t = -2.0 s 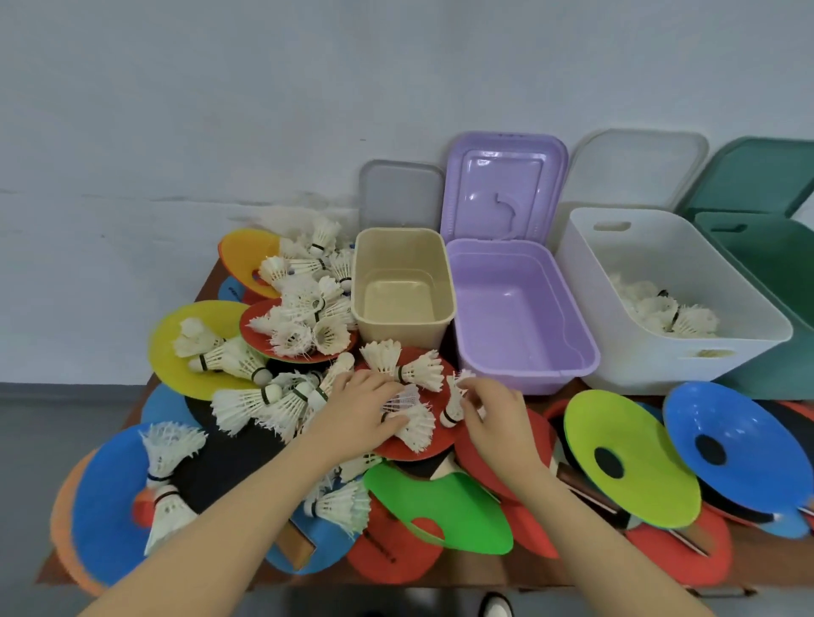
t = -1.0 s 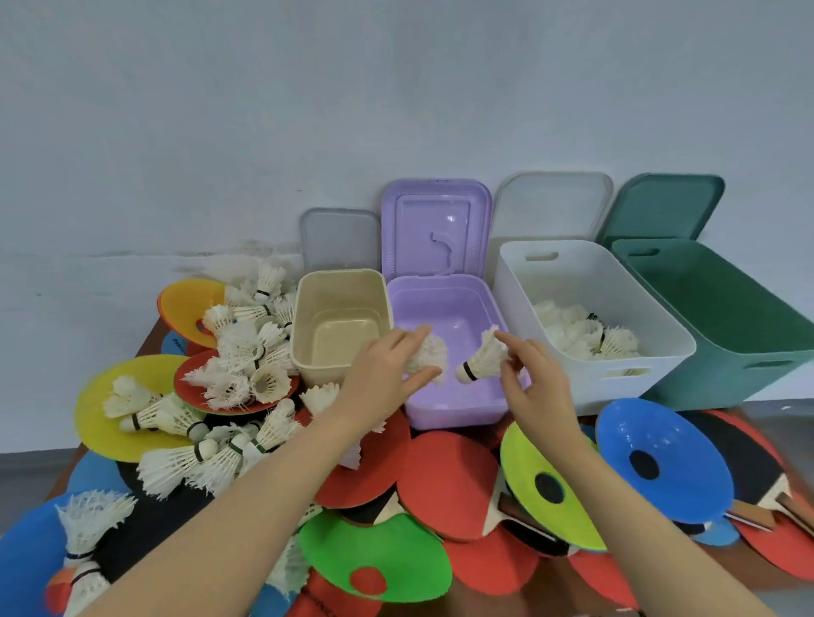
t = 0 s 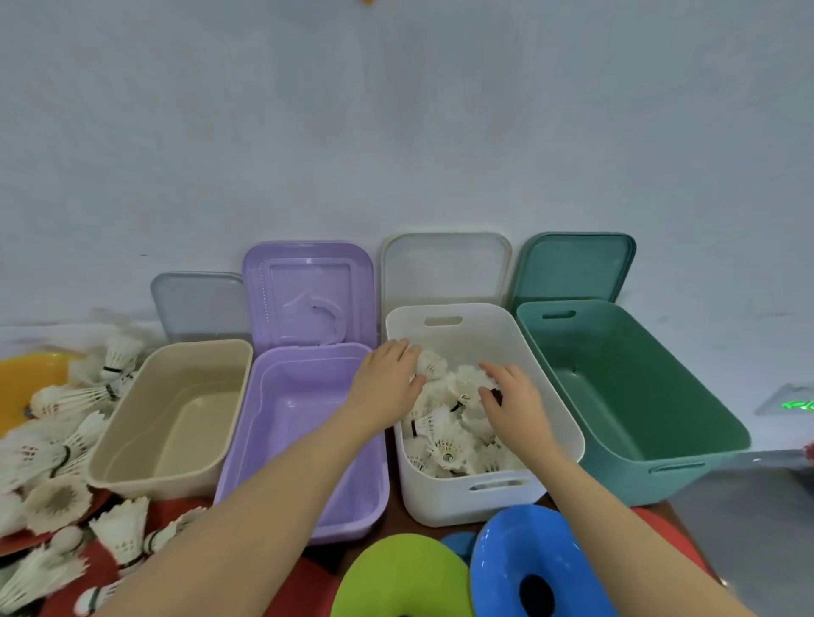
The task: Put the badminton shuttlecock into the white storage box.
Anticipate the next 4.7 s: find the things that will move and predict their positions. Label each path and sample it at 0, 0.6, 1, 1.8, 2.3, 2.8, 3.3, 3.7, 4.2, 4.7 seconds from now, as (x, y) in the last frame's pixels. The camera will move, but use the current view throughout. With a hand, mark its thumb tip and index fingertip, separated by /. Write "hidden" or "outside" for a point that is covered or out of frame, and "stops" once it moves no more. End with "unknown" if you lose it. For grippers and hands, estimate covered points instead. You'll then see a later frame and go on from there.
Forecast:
white shuttlecock: (123, 532) (123, 532) (123, 532) (128, 531) (182, 443) (397, 366) (433, 361) stops
white shuttlecock: (178, 528) (178, 528) (178, 528) (165, 546) (231, 466) (452, 372) (480, 365) (487, 358) stops
white shuttlecock: (38, 575) hidden hidden hidden hidden hidden hidden hidden hidden (13, 584)
pinkish white shuttlecock: (99, 595) (99, 595) (99, 595) (99, 595) (99, 595) (99, 595) (99, 595) (99, 595) (99, 595) (117, 609)
left hand: (423, 368)/(418, 335) (202, 428)/(222, 406) (87, 522)/(114, 491) (92, 536)/(93, 535) (131, 457)/(134, 458) (382, 359)/(382, 361) (418, 347)/(417, 326) (338, 372)/(343, 350) (98, 487)/(126, 471) outside/(29, 560)
right hand: (482, 387)/(480, 362) (298, 435)/(292, 416) (144, 539)/(148, 507) (125, 569)/(154, 535) (182, 496)/(211, 465) (436, 381)/(450, 362) (471, 358)/(479, 337) (400, 382)/(405, 365) (153, 517)/(178, 486) outside/(138, 557)

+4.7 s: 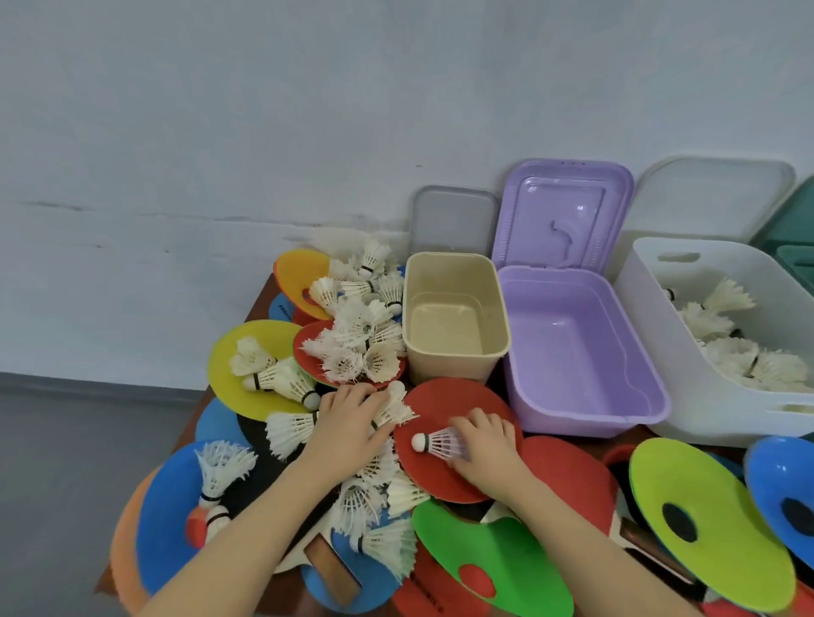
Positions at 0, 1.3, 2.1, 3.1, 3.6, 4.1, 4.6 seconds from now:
white shuttlecock: (392, 407) (685, 312) (730, 330) hidden hidden hidden hidden
pinkish white shuttlecock: (440, 444) (727, 342) (733, 358) stops
white shuttlecock: (290, 433) (290, 433) hidden hidden (300, 426) (305, 422) (443, 347)
white shuttlecock: (378, 463) (378, 463) (378, 463) (378, 463) (369, 454) (394, 445) (516, 382)
left hand: (395, 421)/(389, 394) (671, 317)/(670, 284) (725, 336)/(708, 305) (364, 406)/(364, 381) (311, 430)/(307, 403) (314, 423)/(315, 402) (444, 357)/(446, 334)
right hand: (447, 452)/(446, 412) (729, 354)/(748, 324) (780, 358)/(769, 330) (410, 443)/(414, 397) (357, 456)/(367, 415) (385, 453)/(396, 415) (518, 395)/(528, 362)

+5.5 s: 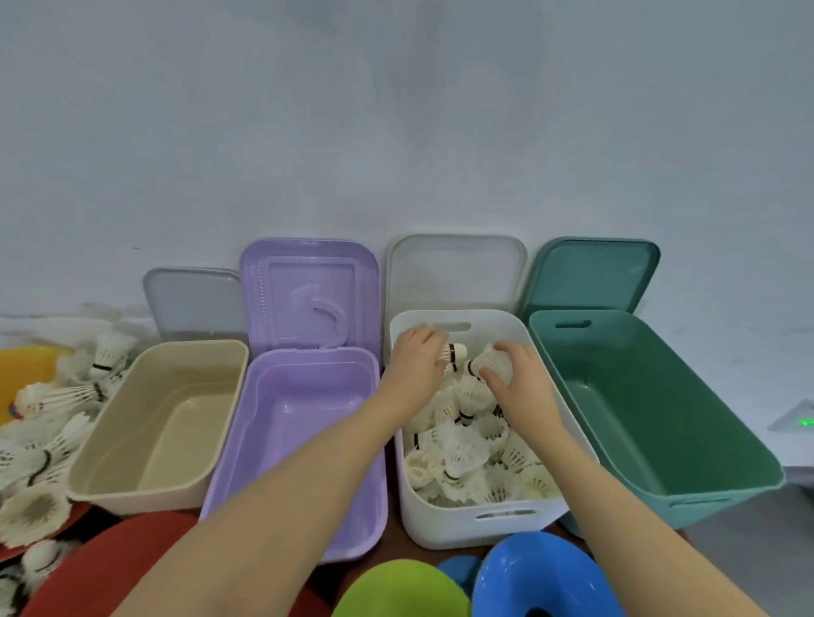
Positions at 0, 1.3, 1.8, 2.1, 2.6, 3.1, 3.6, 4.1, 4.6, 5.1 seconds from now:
white shuttlecock: hidden hidden (6, 446) outside outside (260, 371) (436, 378) (423, 383) hidden hidden
white shuttlecock: (33, 514) (33, 514) (33, 514) (21, 523) (37, 463) (333, 423) (493, 410) hidden hidden hidden
left hand: (439, 357)/(445, 333) outside/(8, 414) outside/(1, 412) outside outside (257, 389)/(266, 340) (430, 397)/(438, 350) (388, 379)/(392, 341) (179, 379)/(194, 344) outside
right hand: (481, 366)/(495, 342) outside/(54, 450) (16, 512)/(32, 474) (19, 503)/(13, 505) (30, 442)/(47, 442) (338, 404)/(333, 399) (501, 388)/(495, 380) (448, 392)/(447, 359) (272, 387)/(278, 369) outside/(22, 420)

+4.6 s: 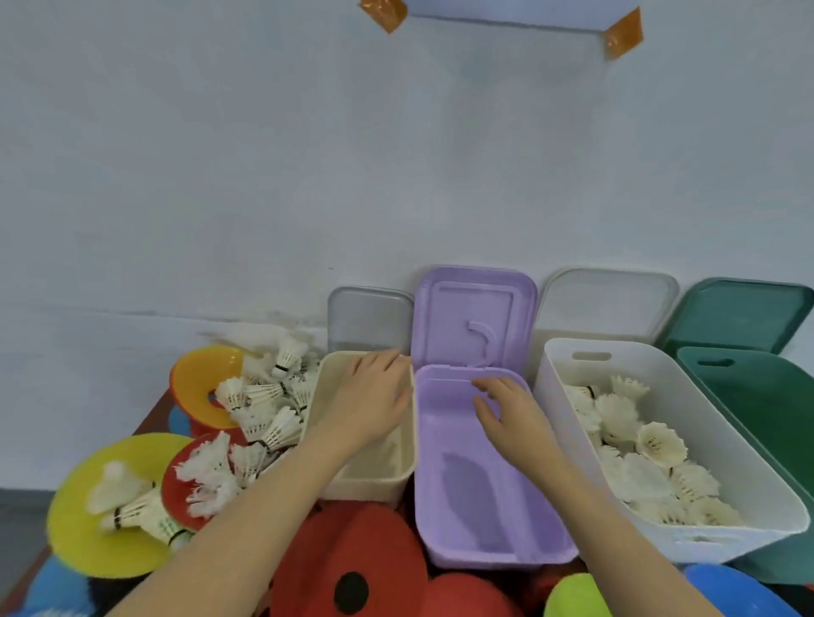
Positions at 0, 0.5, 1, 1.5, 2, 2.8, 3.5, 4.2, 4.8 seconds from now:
white shuttlecock: (248, 462) (248, 462) (248, 462) (229, 431) (334, 376) (608, 470) hidden hidden hidden
white shuttlecock: (271, 473) (271, 473) (269, 473) (254, 462) (367, 409) (669, 472) hidden hidden hidden
frayed white shuttlecock: (214, 496) (214, 496) (214, 496) (214, 496) (214, 496) (214, 496) (214, 496) (227, 489) (238, 488)
left hand: (410, 383)/(413, 354) (226, 423)/(235, 395) (203, 451)/(213, 443) (199, 432)/(206, 425) (309, 379)/(318, 379) (630, 440)/(619, 438) (536, 441)/(528, 413) (215, 500)/(220, 452) (223, 501)/(231, 465)
right hand: (478, 397)/(474, 382) (253, 438)/(266, 408) (275, 472)/(279, 436) (251, 473)/(263, 451) (364, 422)/(380, 405) (663, 466)/(656, 443) (589, 458)/(575, 436) (255, 532)/(275, 504) (265, 525)/(270, 506)

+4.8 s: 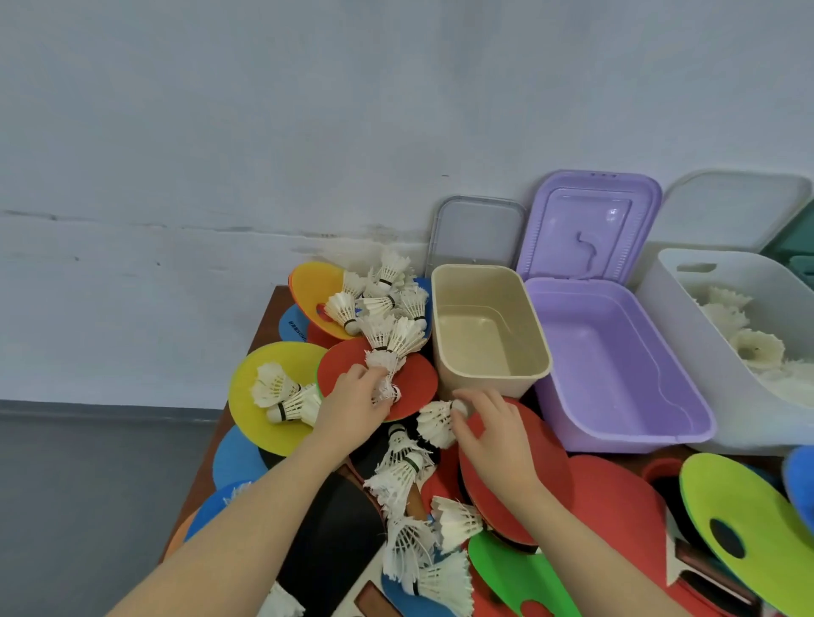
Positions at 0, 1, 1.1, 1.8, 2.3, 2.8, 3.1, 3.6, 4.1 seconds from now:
frayed white shuttlecock: (384, 388) (708, 317) (748, 312) (711, 334) hidden hidden hidden hidden hidden
white shuttlecock: (440, 422) (755, 318) (789, 309) (764, 330) hidden hidden hidden hidden hidden
white shuttlecock: (376, 329) (376, 329) (376, 329) (376, 329) (376, 329) (376, 329) (376, 329) (376, 329) (414, 285)
white shuttlecock: (404, 337) (404, 337) (404, 337) (404, 337) (404, 337) (404, 337) (404, 337) (396, 336) (447, 293)
left hand: (392, 395)/(388, 366) (746, 322)/(742, 281) (791, 320)/(780, 279) (758, 326)/(742, 303) (687, 315)/(657, 292) (441, 315)/(438, 293) (383, 321)/(377, 293) (370, 322)/(372, 325) (406, 283)/(405, 283)
right hand: (456, 411)/(450, 396) outside outside (805, 331)/(786, 333) (728, 323)/(712, 310) (501, 318)/(494, 308) (419, 322)/(415, 301) (413, 329)/(400, 307) (464, 300)/(453, 277)

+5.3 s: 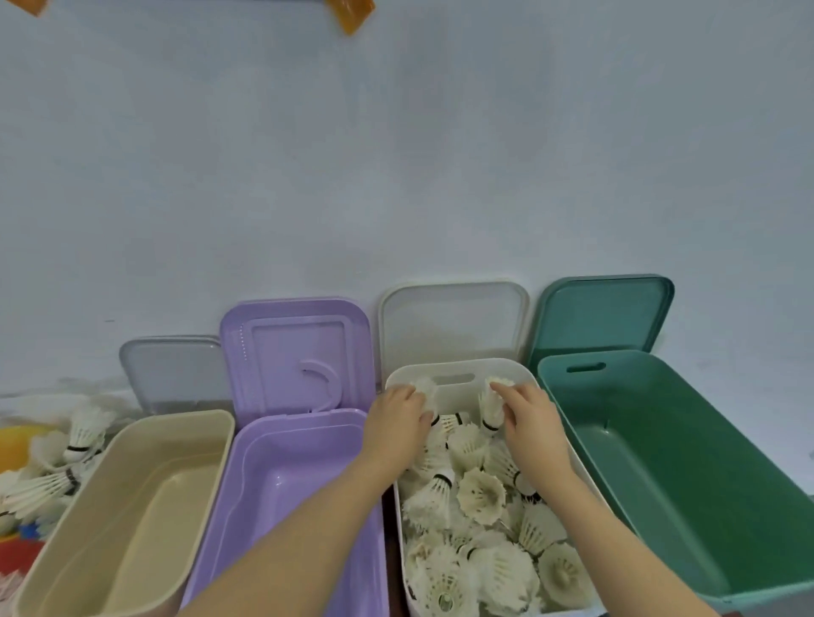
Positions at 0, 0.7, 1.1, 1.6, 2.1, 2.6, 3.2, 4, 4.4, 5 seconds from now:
white shuttlecock: (493, 402) (469, 424) (450, 440) hidden hidden hidden hidden hidden hidden hidden
white shuttlecock: (86, 430) (86, 430) (86, 430) (86, 430) (83, 431) (109, 421) (85, 425) (414, 449) (516, 464) hidden
white shuttlecock: hidden hidden hidden hidden (38, 452) (76, 442) (26, 451) (340, 452) (427, 467) hidden
left hand: (428, 408)/(422, 409) (390, 411)/(390, 385) (189, 458)/(206, 446) (3, 472)/(24, 441) (44, 459)/(48, 422) (84, 456)/(85, 405) (26, 465)/(49, 421) (342, 485)/(332, 429) (451, 510)/(446, 455) (429, 483)/(424, 444)
right hand: (508, 407)/(494, 381) (452, 424)/(444, 398) (287, 440)/(286, 418) (88, 452)/(99, 434) (63, 434)/(67, 395) (95, 422)/(91, 402) (78, 427)/(65, 404) (429, 456)/(417, 425) (533, 471)/(513, 442) (485, 492)/(478, 451)

